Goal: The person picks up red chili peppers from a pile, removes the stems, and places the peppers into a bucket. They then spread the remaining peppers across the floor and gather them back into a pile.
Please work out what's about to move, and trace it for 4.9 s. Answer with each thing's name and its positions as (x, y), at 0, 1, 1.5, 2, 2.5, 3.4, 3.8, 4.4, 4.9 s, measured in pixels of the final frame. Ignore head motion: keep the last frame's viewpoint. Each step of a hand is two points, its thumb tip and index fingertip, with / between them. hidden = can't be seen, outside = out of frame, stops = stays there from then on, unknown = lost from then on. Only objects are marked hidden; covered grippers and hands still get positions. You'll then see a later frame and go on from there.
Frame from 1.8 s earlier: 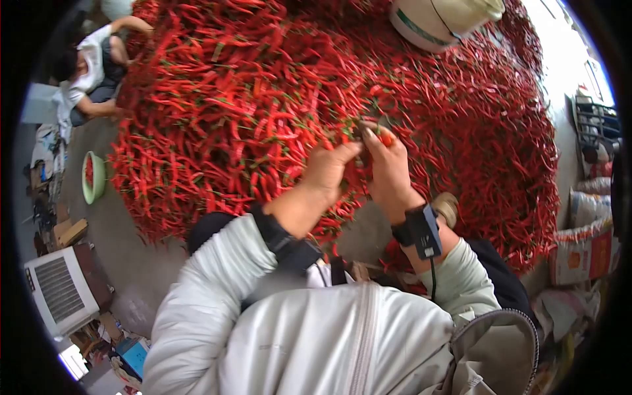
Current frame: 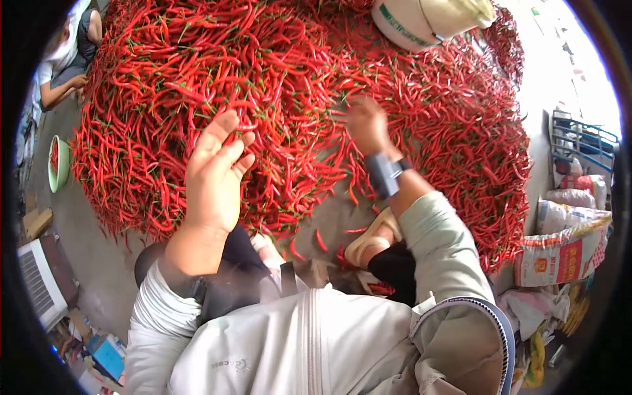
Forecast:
left hand: (233, 142)/(234, 115) (238, 141)/(241, 119) (246, 140)/(248, 124) (269, 149)/(275, 148) (276, 144)/(283, 144) (282, 147)/(288, 144) (279, 151)/(284, 147) (264, 145)/(278, 153) (269, 141)/(281, 150)
right hand: (350, 113)/(349, 105) (355, 150)/(355, 143) (313, 137)/(313, 136) (288, 170)/(291, 160) (343, 206)/(334, 193) (391, 155)/(391, 143) (349, 186)/(351, 183) (315, 138)/(317, 132) (406, 173)/(410, 149)

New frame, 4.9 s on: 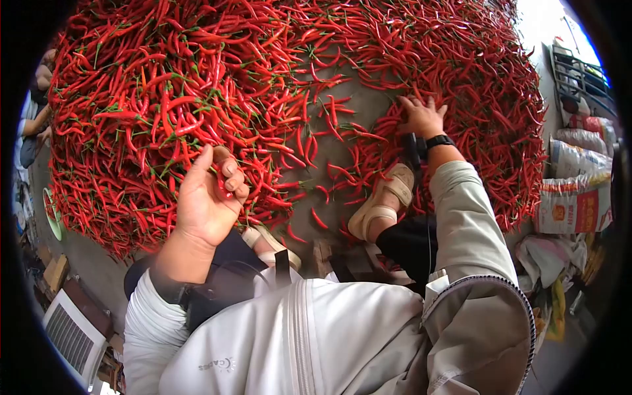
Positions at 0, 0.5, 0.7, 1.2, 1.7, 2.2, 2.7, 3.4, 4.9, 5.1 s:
right hand: (403, 127)/(403, 98) (355, 192)/(345, 181) (389, 164)/(384, 154) (481, 120)/(481, 110) (319, 114)/(312, 101) (458, 117)/(456, 104) (413, 127)/(413, 125) (411, 125)/(408, 114) (409, 162)/(402, 158) (406, 159)/(404, 156)

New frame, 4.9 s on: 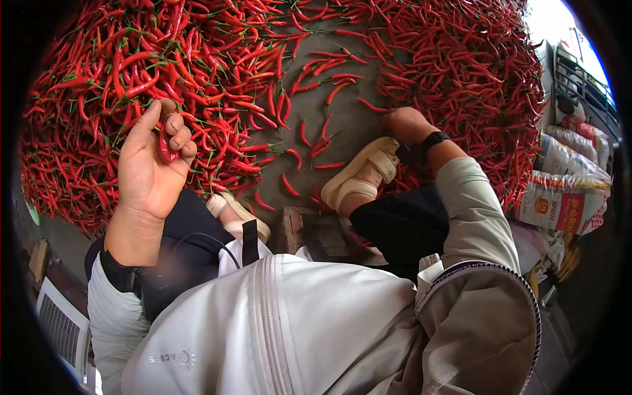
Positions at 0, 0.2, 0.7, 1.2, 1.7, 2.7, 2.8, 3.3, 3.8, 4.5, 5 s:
small bunch of red chili peppers: (167, 147) (170, 145) (179, 145) (164, 145) (150, 144) (158, 153) (159, 154) (158, 155) (157, 157) stops
orange chili pepper: (337, 91) (337, 91) (337, 91) (337, 91) (337, 91) (337, 91) (337, 91) (337, 91) (336, 82) (335, 68) (177, 145)
left hand: (155, 104)/(169, 103) (158, 102)/(173, 101) (178, 107)/(186, 101) (145, 105)/(177, 102) (131, 100)/(146, 98) unknown
right hand: (393, 131)/(386, 125) (390, 127)/(388, 124) (316, 83)/(313, 72) (178, 140)/(166, 126) (259, 116)/(259, 102) (390, 109)/(394, 102) (392, 108)/(394, 102) (388, 89)/(388, 82) (349, 93)/(344, 90) (340, 72)/(338, 67) (200, 136)/(200, 143)

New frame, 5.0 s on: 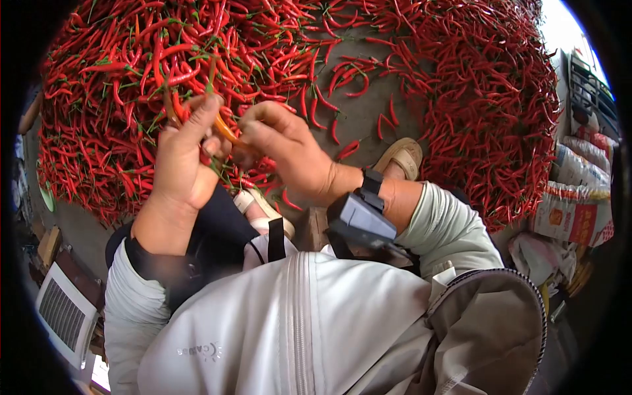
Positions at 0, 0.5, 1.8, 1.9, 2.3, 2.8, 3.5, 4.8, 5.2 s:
small bunch of red chili peppers: (205, 146) (179, 144) (175, 139) (177, 137) (183, 141) (194, 138) (201, 145) (204, 145) (214, 144)
orange chili pepper: (226, 131) (178, 139) (177, 131) (180, 129) (189, 135) (199, 138) (206, 157) (209, 146) (221, 145)
left hand: (207, 98)/(211, 99) (166, 89)/(171, 112) (165, 91)/(176, 105) (166, 90)/(177, 104) (174, 91)/(185, 104) (196, 86)/(192, 119) (219, 104)/(222, 105) (191, 87)/(205, 109) (202, 82)/(216, 105)
right hand: (248, 125)/(246, 133) (359, 107)/(357, 94) (324, 77)/(316, 59) (312, 105)/(301, 91) (378, 136)/(363, 115) (319, 42)/(312, 29) (231, 131)/(234, 121) (415, 97)/(415, 79) (429, 69)/(437, 46)

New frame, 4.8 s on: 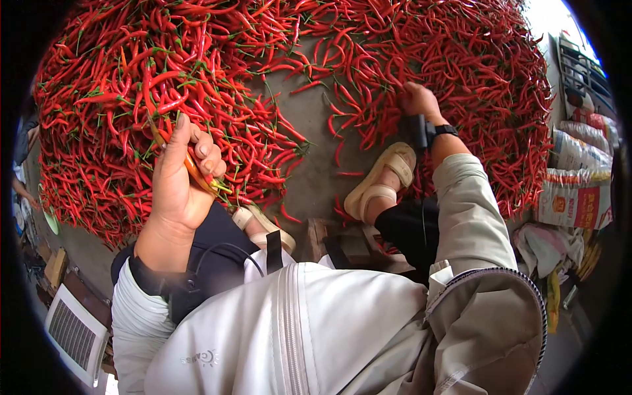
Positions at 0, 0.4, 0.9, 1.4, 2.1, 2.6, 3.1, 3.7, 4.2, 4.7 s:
small bunch of red chili peppers: (194, 172) (202, 170) (209, 160) (205, 163) (213, 157) (213, 157) (212, 157) (212, 156) (220, 165) (200, 155)
orange chili pepper: (196, 175) (204, 173) (211, 163) (207, 167) (213, 160) (214, 159) (212, 160) (213, 160) (221, 170) (200, 165)
left hand: (177, 117)/(191, 137) (185, 112)/(201, 133) (197, 103)/(210, 127) (191, 108)/(206, 131) (200, 104)/(212, 126) (201, 102)/(211, 128) (198, 104)/(211, 128) (201, 104)/(212, 127) (214, 110)/(219, 129) (177, 108)/(190, 138)
right hand: (404, 100)/(402, 82) (413, 71)/(420, 46) (387, 122)/(383, 107) (450, 112)/(451, 105) (397, 127)/(388, 120) (417, 82)/(417, 80) (401, 92)/(402, 86) (354, 85)/(351, 87) (361, 89)/(359, 84) (265, 128)/(265, 129)

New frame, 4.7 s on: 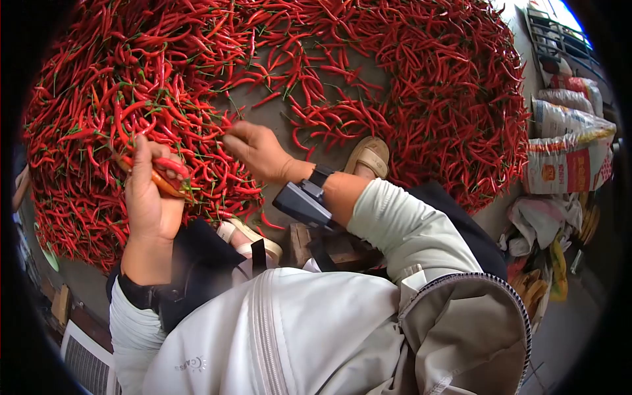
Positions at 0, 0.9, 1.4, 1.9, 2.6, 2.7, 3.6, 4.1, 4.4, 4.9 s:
small bunch of red chili peppers: (164, 176) (139, 215) (135, 286) (158, 195) (198, 117) (204, 114) (223, 128) (221, 121) (235, 115) (268, 74)
orange chili pepper: (165, 185) (136, 218) hidden hidden hidden hidden hidden hidden hidden hidden
curved red chili pepper: hidden hidden hidden hidden hidden hidden hidden (284, 43) (281, 39) (267, 53)
left hand: (139, 137)/(154, 162) (107, 172)/(121, 191) (79, 254)/(102, 263) unknown
right hand: (226, 142)/(228, 143) (464, 102)/(461, 80) unknown

